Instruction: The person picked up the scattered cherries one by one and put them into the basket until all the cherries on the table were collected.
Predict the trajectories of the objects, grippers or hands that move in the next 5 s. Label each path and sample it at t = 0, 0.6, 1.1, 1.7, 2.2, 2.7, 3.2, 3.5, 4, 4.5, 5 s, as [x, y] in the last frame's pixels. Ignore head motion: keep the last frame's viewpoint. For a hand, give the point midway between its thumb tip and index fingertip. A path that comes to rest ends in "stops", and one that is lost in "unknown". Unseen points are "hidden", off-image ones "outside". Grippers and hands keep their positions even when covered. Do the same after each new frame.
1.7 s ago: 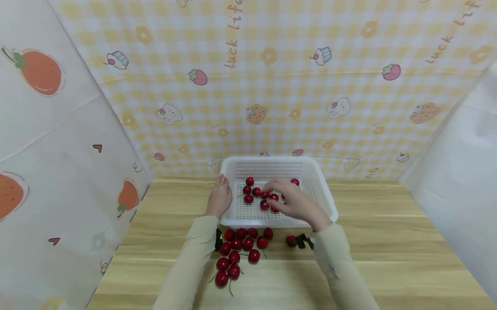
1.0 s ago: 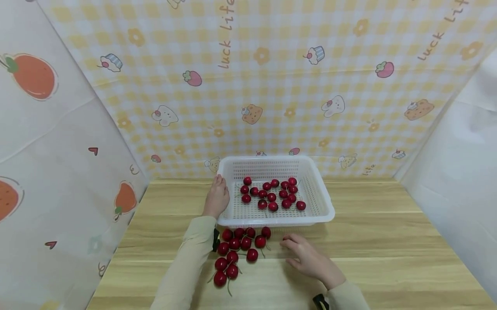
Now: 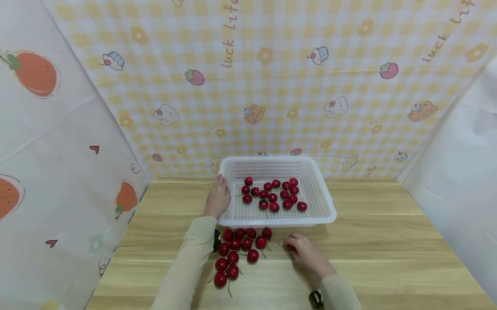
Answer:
red cherry: [290, 246] [291, 245] [294, 214] [279, 167] [270, 170] [262, 177] [261, 182] [258, 187] stops
right hand: [286, 251] [285, 250] [287, 219] [273, 172] [265, 173] [258, 182] [258, 186] [258, 184] [253, 185] [254, 261] [249, 270]

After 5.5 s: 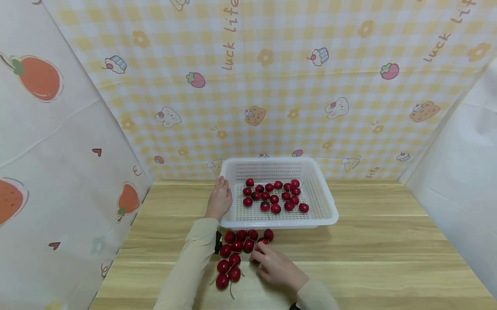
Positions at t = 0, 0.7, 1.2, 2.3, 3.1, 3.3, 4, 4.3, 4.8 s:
red cherry: [256, 257] [257, 260] [259, 256] [268, 167] [268, 180] [268, 181] [263, 187] stops
right hand: [251, 269] [251, 267] [255, 264] [264, 170] [265, 181] [265, 183] [254, 172] [255, 202] [232, 283]

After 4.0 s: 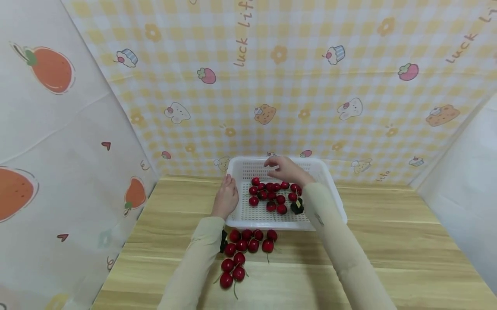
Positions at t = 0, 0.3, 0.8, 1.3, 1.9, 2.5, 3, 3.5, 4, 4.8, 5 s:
red cherry: [238, 273] [238, 273] [238, 273] [239, 276] [245, 274] [251, 273] [264, 242] [275, 189] [283, 168] [286, 177] [286, 178]
right hand: [263, 171] [263, 203] [238, 284] [233, 295] [236, 286] [245, 281] [258, 249] [269, 196] [277, 171] [283, 182] [283, 184]

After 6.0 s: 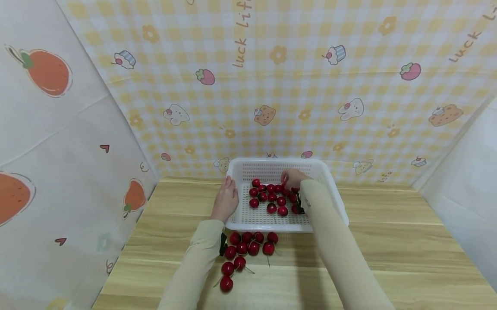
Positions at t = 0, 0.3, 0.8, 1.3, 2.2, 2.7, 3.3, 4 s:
red cherry: [226, 284] [226, 284] [226, 284] [226, 284] [228, 287] [233, 291] [258, 269] [293, 190]
right hand: [281, 187] [271, 181] [253, 243] [226, 298] [223, 297] [227, 300] [251, 278] [286, 197]

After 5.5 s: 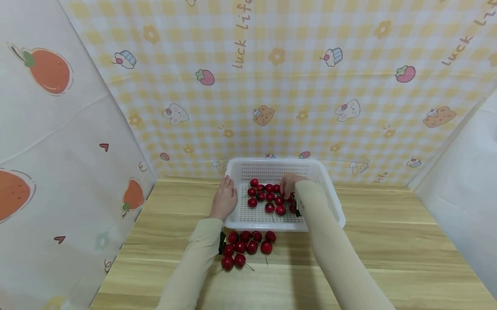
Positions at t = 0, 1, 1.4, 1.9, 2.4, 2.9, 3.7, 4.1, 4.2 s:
red cherry: [240, 260] [240, 260] [240, 260] [239, 261] [244, 262] [250, 265] [259, 239] [256, 195] [253, 189]
right hand: [282, 198] [262, 205] [246, 267] [231, 281] [240, 274] [244, 274] [255, 243] [250, 203] [249, 196]

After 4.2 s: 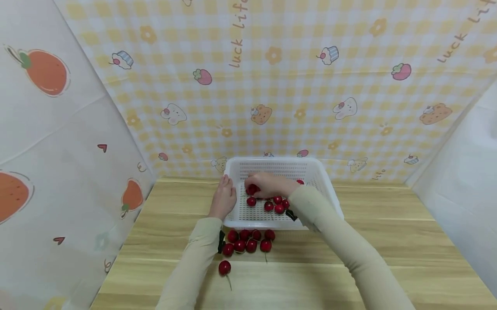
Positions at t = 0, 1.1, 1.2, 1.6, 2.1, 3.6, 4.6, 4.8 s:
red cherry: [252, 188] [246, 186] [246, 187] [245, 192] [241, 196] stops
red cherry: [224, 268] [224, 268] [224, 268] [224, 268] [224, 268] [226, 268] [234, 273] [238, 265]
right hand: [247, 195] [240, 191] [240, 191] [240, 192] [230, 188] [222, 286] [230, 280] [233, 272]

